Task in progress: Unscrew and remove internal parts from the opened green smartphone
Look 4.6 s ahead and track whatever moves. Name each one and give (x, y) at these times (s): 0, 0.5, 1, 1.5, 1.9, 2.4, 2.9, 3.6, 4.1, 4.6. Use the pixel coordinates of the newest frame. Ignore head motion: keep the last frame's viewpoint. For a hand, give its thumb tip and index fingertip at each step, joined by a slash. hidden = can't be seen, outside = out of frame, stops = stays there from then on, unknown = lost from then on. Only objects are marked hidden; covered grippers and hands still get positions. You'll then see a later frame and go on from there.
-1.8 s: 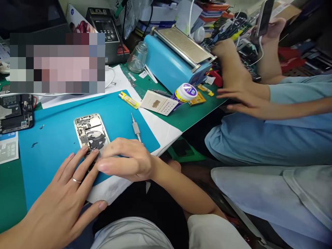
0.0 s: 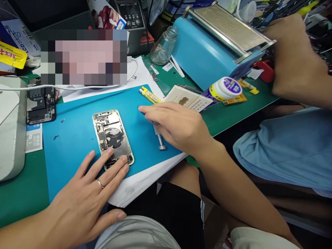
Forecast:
dark gray fluted screwdriver: (149, 118) (132, 108) (132, 113) (132, 118) stops
left hand: (126, 210)/(131, 167) (118, 202)/(127, 185) (119, 193)/(123, 172) (118, 192)/(119, 166) (119, 193)/(115, 165) (123, 209)/(117, 164) (119, 203)/(117, 162) (116, 200)/(114, 161) (122, 213)/(121, 174) (125, 233)/(129, 207)
right hand: (154, 119)/(141, 121) (143, 125)/(135, 128) (147, 137)/(133, 132) (146, 157)/(131, 149) (154, 179)/(137, 178) (196, 146)/(192, 135) (206, 113)/(204, 101) (182, 139)/(172, 133) (167, 135)/(150, 132) (137, 151)/(124, 146)

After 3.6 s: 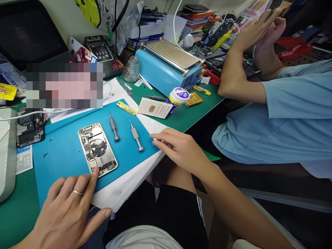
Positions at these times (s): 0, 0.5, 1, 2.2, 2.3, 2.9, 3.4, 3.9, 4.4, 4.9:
left hand: (106, 205)/(101, 168) (109, 214)/(108, 179) (114, 232)/(117, 209) (83, 176)/(83, 176) (86, 180)/(88, 176) (89, 181)/(92, 182) (82, 173)/(84, 182) (82, 171)/(85, 177) (91, 167)/(89, 166) (95, 166)/(90, 167)
right hand: (155, 141)/(147, 138) (144, 140)/(131, 140) (118, 156)/(107, 154) (108, 167)/(106, 175) (103, 171)/(101, 179) (99, 177)/(97, 187) (95, 174)/(89, 171) (97, 170)/(97, 176) (106, 164)/(106, 174) (107, 165)/(110, 176)

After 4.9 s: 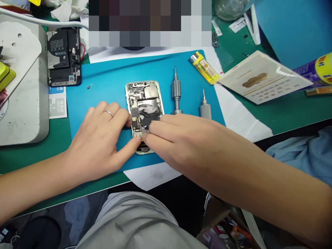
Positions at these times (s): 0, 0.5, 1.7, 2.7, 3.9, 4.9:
right hand: (159, 138)/(155, 152) (163, 136)/(154, 148) (154, 148)/(145, 141) (155, 148)/(146, 142) (155, 151)/(145, 142) (152, 156)/(143, 145)

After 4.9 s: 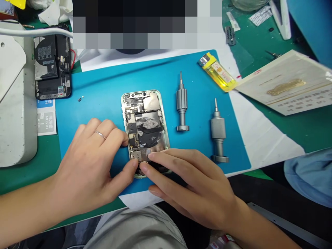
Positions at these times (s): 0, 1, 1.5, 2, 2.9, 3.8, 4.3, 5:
silver precision screwdriver: (218, 130) (218, 130) (218, 130) (295, 134) (256, 102) (204, 63) (200, 81) (200, 81)
gray smooth-barrel screwdriver: hidden (318, 45) (318, 45) (318, 45) (318, 45) (318, 45) (295, 47) hidden
left hand: (135, 157)/(124, 152) (130, 155)/(119, 149) (133, 156)/(120, 147) (132, 155)/(121, 148) (132, 155)/(119, 149) (132, 155)/(117, 150) (128, 152)/(115, 149) (127, 155)/(118, 150)
right hand: (152, 181)/(141, 167) (147, 188)/(143, 165) (239, 131)/(211, 123) (243, 132)/(268, 126) (276, 111)/(232, 114) (213, 78)/(197, 85) (258, 52)/(270, 47) outside/(301, 85)

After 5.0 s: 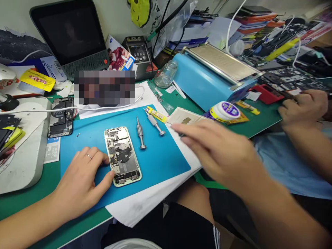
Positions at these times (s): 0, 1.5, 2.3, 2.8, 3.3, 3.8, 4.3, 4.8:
gray smooth-barrel screwdriver: (182, 135) (137, 169) (119, 173) (124, 163) (136, 148) (136, 152) (134, 155) (133, 156)
left hand: (113, 170)/(107, 168) (114, 178)/(116, 159) (113, 171)/(117, 169) (106, 166)/(110, 166) (111, 167)/(110, 153) (110, 166)/(112, 164) (110, 168)/(114, 166) (110, 168)/(114, 171)
right hand: (185, 138)/(169, 127) (140, 171)/(133, 167) (120, 176)/(115, 170) (129, 165)/(131, 153) (133, 154)/(143, 131) (135, 159)/(146, 136) (134, 161)/(143, 137) (133, 163)/(140, 140)

